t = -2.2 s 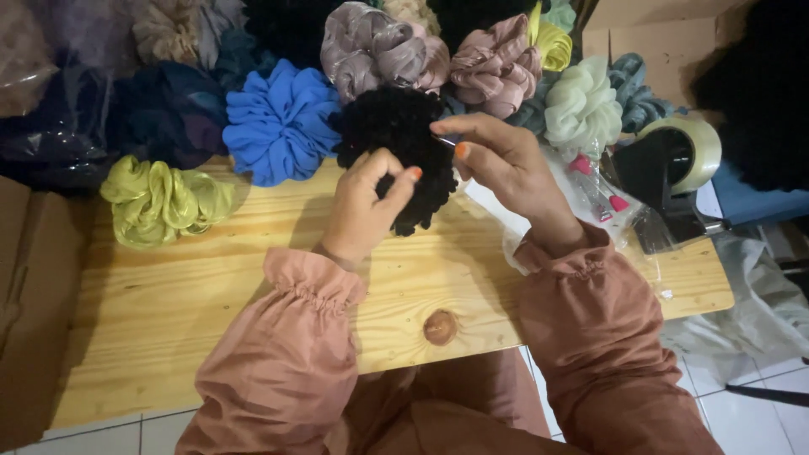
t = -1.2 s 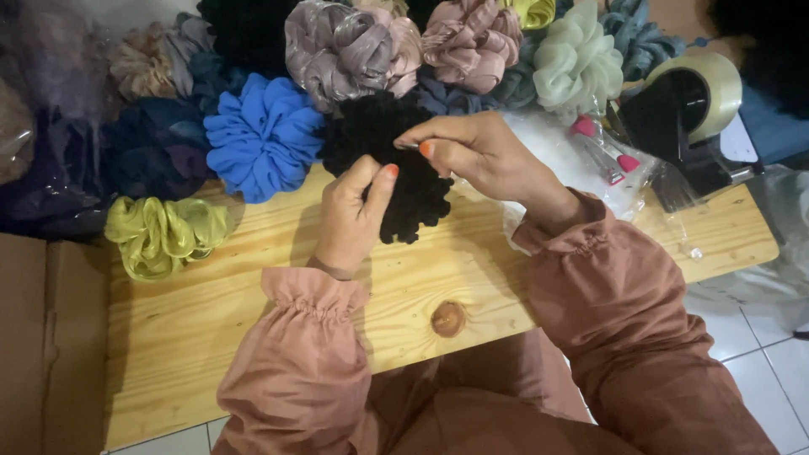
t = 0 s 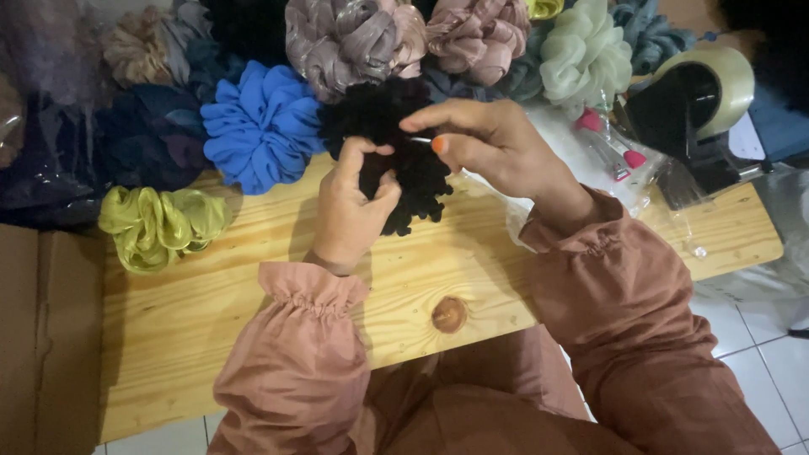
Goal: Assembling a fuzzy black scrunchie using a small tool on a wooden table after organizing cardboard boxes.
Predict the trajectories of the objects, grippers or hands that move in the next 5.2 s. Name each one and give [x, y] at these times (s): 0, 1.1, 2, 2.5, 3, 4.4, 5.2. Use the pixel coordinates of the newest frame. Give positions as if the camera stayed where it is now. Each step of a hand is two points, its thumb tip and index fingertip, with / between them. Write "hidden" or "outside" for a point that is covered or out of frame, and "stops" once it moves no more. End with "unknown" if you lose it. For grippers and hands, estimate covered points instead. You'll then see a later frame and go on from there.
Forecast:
small metal tool: [422, 140] [433, 125] [429, 137] [430, 129] [417, 146] [425, 141] [433, 134]
left hand: [390, 176]/[382, 153] [382, 184]/[383, 157] [382, 183]/[391, 130] [396, 164]/[379, 179] [407, 173]/[382, 179] [397, 177]/[386, 152] [413, 187]/[389, 182]
right hand: [439, 136]/[409, 119] [447, 125]/[418, 108] [444, 126]/[424, 128] [446, 129]/[416, 120] [431, 145]/[407, 140] [437, 139]/[410, 138] [454, 132]/[425, 135]

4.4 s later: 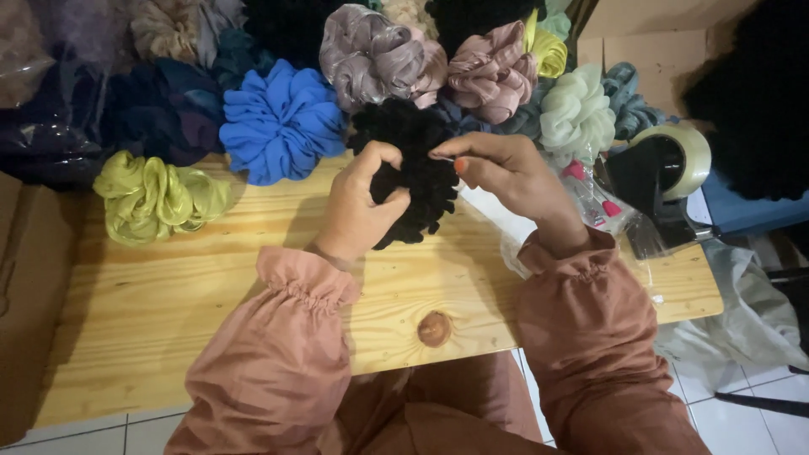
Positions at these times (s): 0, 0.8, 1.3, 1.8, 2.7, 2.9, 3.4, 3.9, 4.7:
fuzzy black scrunchie: [406, 169] [407, 177] [407, 177] [408, 179] [399, 175] [401, 169] [407, 169] [395, 150] [396, 155]
left hand: [406, 189]/[402, 163] [420, 200]/[401, 191] [420, 198]/[428, 152] [423, 205]/[426, 189] [385, 168]/[365, 161] [373, 160]/[358, 119] [382, 160]/[380, 177] [384, 166]/[365, 171] [379, 154]/[363, 172]

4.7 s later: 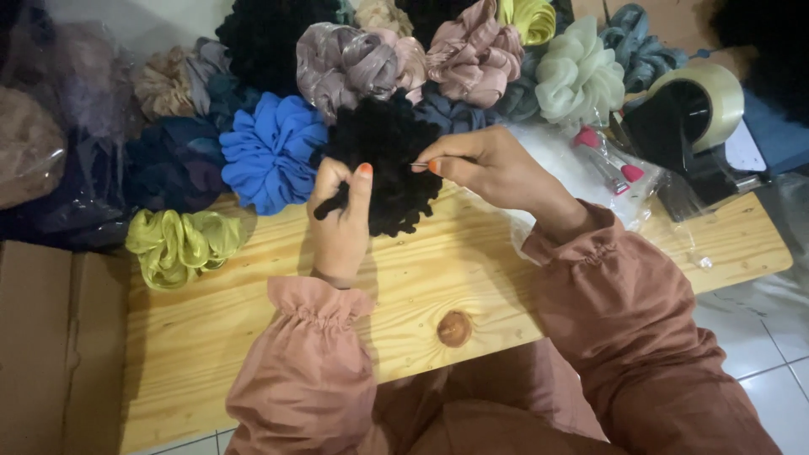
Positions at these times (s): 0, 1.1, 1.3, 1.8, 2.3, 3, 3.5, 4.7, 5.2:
fuzzy black scrunchie: [380, 164] [390, 174] [393, 174] [395, 176] [397, 171] [395, 169] [387, 165] [387, 166] [383, 160]
small metal tool: [420, 164] [422, 169] [417, 176] [419, 177] [432, 166] [422, 167] [427, 149] [429, 153] [416, 167]
left hand: [364, 167]/[352, 187] [378, 178]/[349, 168] [388, 187]/[354, 172] [386, 187]/[359, 182] [383, 201]/[385, 184] [417, 208]/[401, 199] [366, 175]/[354, 162] [377, 186]/[384, 162] [380, 179]/[364, 170]
right hand: [432, 159]/[413, 161] [436, 168]/[413, 170] [437, 172]/[411, 172] [435, 167]/[413, 171] [449, 168]/[420, 165] [439, 166]/[415, 168] [442, 147]/[420, 151] [440, 152]/[412, 152] [426, 165]/[401, 163]

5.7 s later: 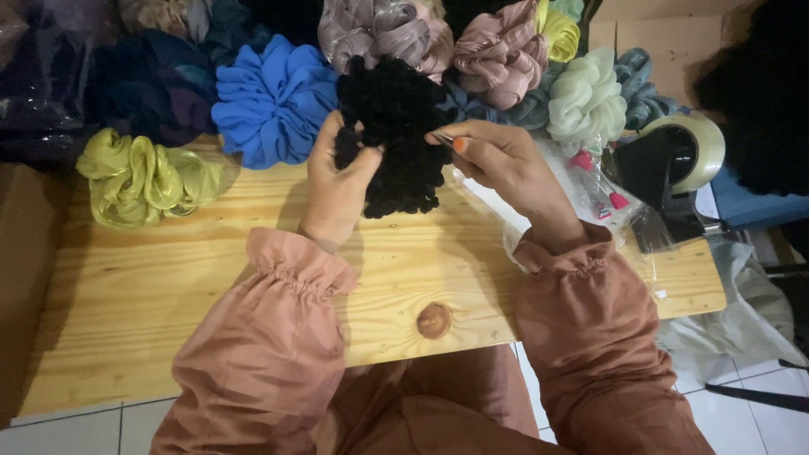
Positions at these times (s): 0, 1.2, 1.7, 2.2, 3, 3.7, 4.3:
fuzzy black scrunchie: [393, 135] [407, 159] [398, 159] [396, 158] [396, 160] [399, 161] [414, 151]
small metal tool: [445, 139] [453, 134] [430, 153] [426, 160] [431, 154] [450, 129] [442, 147]
left hand: [383, 144]/[370, 127] [396, 135]/[373, 118] [371, 124]/[365, 110] [366, 121]/[360, 111] [367, 129]/[361, 116] [377, 144]/[364, 119] [387, 143]/[387, 139]
right hand: [457, 142]/[429, 140] [467, 138]/[436, 133] [443, 158]/[418, 151] [436, 164]/[415, 160] [439, 158]/[420, 149] [463, 132]/[441, 128] [454, 151]/[433, 141]

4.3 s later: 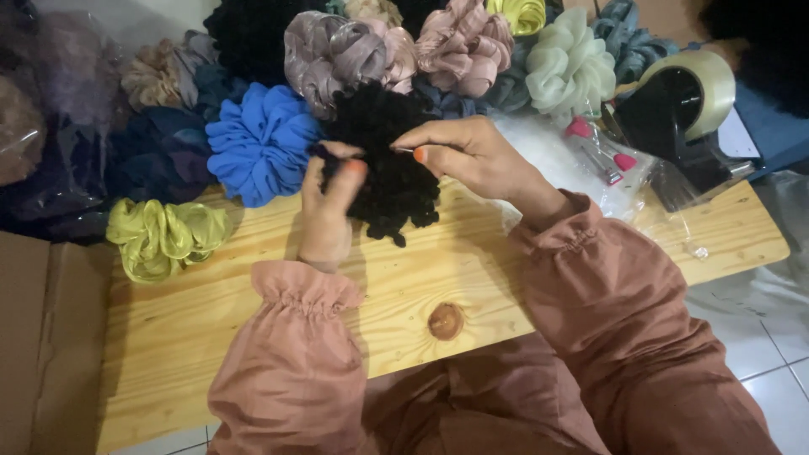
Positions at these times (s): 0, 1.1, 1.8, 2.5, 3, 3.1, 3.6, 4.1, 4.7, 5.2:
fuzzy black scrunchie: [383, 159] [370, 148] [370, 163] [374, 161] [379, 161] [381, 163] [384, 163] [383, 165] stops
small metal tool: [404, 149] [406, 141] [394, 171] [397, 190] [405, 154] [411, 166] [403, 163] [423, 141] [416, 160] [409, 157]
left hand: [353, 158]/[355, 153] [343, 169]/[314, 127] [366, 160]/[340, 155] [367, 161]/[336, 145] [389, 179]/[350, 139] [394, 180]/[354, 137] [400, 185]/[368, 140] [385, 180]/[365, 139] [388, 178]/[367, 170] [388, 190]/[362, 160]
right hand: [417, 150]/[395, 145] [421, 144]/[399, 133] [405, 166]/[389, 165] [406, 187]/[380, 172] [419, 156]/[398, 156] [418, 166]/[399, 167] [417, 163]/[397, 166] [433, 140]/[407, 132] [433, 162]/[406, 158] [424, 155]/[401, 153]

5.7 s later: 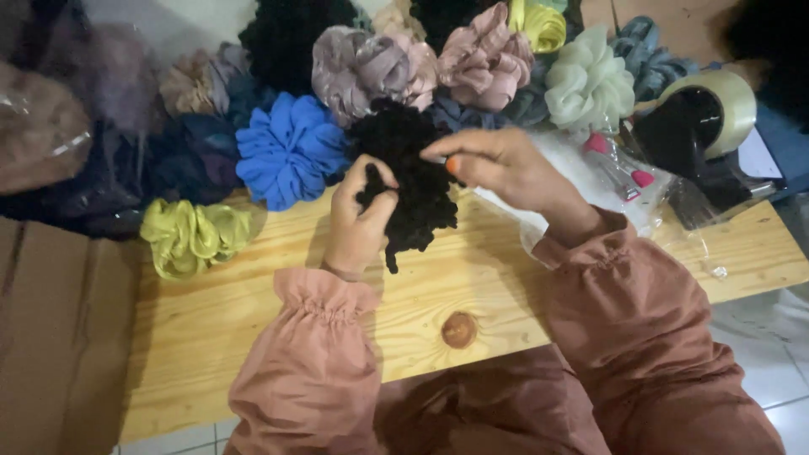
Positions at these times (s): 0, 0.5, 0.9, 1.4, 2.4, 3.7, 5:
left hand: [386, 185]/[389, 179] [394, 183]/[373, 183] [386, 184]/[361, 164] [398, 190]/[382, 167] [387, 185]/[378, 165] [404, 186]/[376, 161] [399, 202]/[402, 192]
right hand: [451, 160]/[428, 149] [443, 172]/[421, 169] [451, 160]/[428, 163] [449, 162]/[424, 164] [448, 171]/[425, 170] [440, 168]/[421, 165] [447, 163]/[426, 163]

